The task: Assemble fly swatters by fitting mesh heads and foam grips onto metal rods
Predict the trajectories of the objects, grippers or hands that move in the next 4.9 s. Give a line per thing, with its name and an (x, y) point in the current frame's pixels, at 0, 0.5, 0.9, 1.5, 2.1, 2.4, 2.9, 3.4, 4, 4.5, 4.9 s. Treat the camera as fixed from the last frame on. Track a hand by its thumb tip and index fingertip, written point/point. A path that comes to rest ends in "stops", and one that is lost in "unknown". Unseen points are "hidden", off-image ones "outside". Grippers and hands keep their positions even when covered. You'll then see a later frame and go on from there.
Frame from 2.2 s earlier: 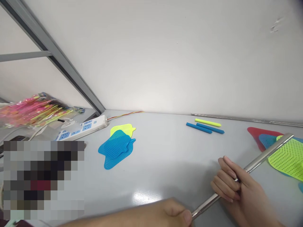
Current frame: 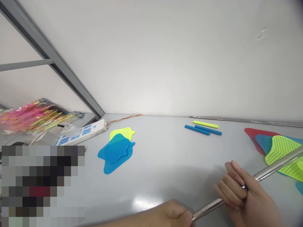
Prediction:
silver metal rod: (253, 180) (255, 190) (253, 190) (247, 179) (249, 167) (246, 166) (247, 169) (251, 174) (258, 179) (245, 172) (255, 164)
left hand: (194, 212)/outside (196, 218)/outside (197, 217)/outside (196, 212)/outside (189, 201)/outside (190, 202)/(183, 226) (192, 204)/outside (192, 209)/outside (192, 211)/outside (191, 201)/outside (189, 196)/(193, 226)
right hand: (232, 163)/(240, 186) (232, 173)/(239, 200) (232, 172)/(239, 198) (223, 166)/(231, 189) (226, 154)/(235, 178) (231, 147)/(239, 168) (235, 148)/(248, 169) (239, 155)/(251, 179) (240, 161)/(251, 188) (233, 148)/(245, 171) (243, 140)/(255, 161)

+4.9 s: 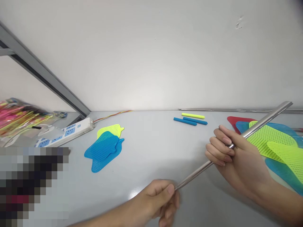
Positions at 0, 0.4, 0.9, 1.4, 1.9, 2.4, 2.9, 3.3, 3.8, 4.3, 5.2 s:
silver metal rod: (230, 147) (227, 148) (231, 159) (235, 160) (224, 154) (215, 156) (217, 154) (217, 153) (212, 156) stops
left hand: (174, 184)/(178, 209) (175, 189)/(169, 214) (174, 189)/(170, 210) (175, 190)/(171, 211) (177, 194)/(167, 224) (181, 196)/(171, 223) (178, 193)/(169, 213) (177, 192)/(167, 211) (175, 188)/(165, 211) (176, 190)/(166, 213) (175, 190)/(167, 211)
right hand: (220, 127)/(230, 145) (219, 130)/(227, 147) (223, 138)/(228, 158) (226, 140)/(234, 164) (214, 135)/(222, 153) (213, 130)/(221, 143) (226, 119)/(239, 128) (242, 111)/(257, 114) (231, 119)/(247, 124) (233, 120)/(249, 126) (234, 118)/(248, 126)

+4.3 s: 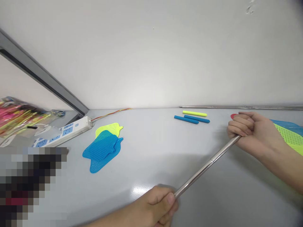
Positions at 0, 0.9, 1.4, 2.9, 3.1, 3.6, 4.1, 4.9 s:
silver metal rod: (215, 158) (214, 158) (213, 159) (206, 165) stops
right hand: (238, 118)/(254, 124) (238, 116)/(253, 124) (236, 116)/(251, 125) (224, 123)/(239, 130) stops

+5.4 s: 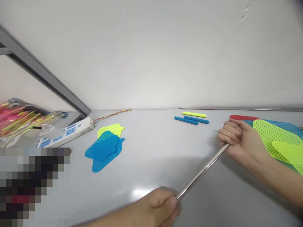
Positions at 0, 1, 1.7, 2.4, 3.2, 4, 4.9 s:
silver metal rod: (208, 166) (205, 171) (203, 174) (200, 177) (198, 182) (195, 188) (200, 190)
right hand: (229, 122)/(241, 132) (227, 125)/(240, 138) (222, 130)/(235, 143) (219, 135)/(232, 148) (213, 141)/(224, 154) (205, 146)/(216, 160) (214, 141)/(226, 161)

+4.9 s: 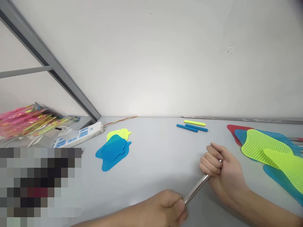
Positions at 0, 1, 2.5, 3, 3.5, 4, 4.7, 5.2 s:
silver metal rod: (199, 185) (182, 156) (191, 149) (193, 153) (198, 163) (191, 185) (207, 185) (200, 187)
blue mesh swatter head: (112, 149) (115, 150) (139, 149) (142, 150) (146, 155) (163, 190) (143, 174) (144, 175)
left hand: (187, 198)/(177, 224) (121, 147)/(110, 140) (143, 147)/(142, 142) (148, 149)/(145, 148) (148, 149)/(150, 147) (175, 223)/(176, 176) (152, 182)/(165, 175) (157, 181)/(166, 173)
right hand: (211, 144)/(221, 161) (193, 155)/(196, 166) (201, 147)/(203, 157) (201, 148)/(200, 157) (204, 163)/(200, 169) (196, 183)/(198, 192) (200, 186)/(203, 198) (189, 182)/(199, 202)

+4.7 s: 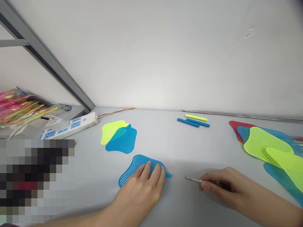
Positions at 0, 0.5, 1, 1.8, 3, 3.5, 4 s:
silver metal rod: (208, 183) (201, 185) (198, 193) (208, 194) (196, 159) (197, 161) (196, 163)
blue mesh swatter head: (141, 170) (143, 173) (147, 166) (143, 165) (126, 163) (125, 165) (125, 166)
blue foam grip: (188, 122) (188, 122) (188, 122) (188, 122) (223, 160) (224, 162) (223, 164)
left hand: (151, 179)/(164, 171) (156, 179)/(165, 170) (157, 183)/(168, 171) (167, 181)/(174, 174) (159, 163)/(162, 168) (159, 165)/(162, 171) (161, 166)/(162, 171)
right hand: (202, 185)/(203, 196) (190, 180)/(199, 199) (186, 184)/(190, 205) (177, 172)/(182, 193) (226, 164)/(215, 157) (227, 165)/(216, 160) (226, 167)/(216, 161)

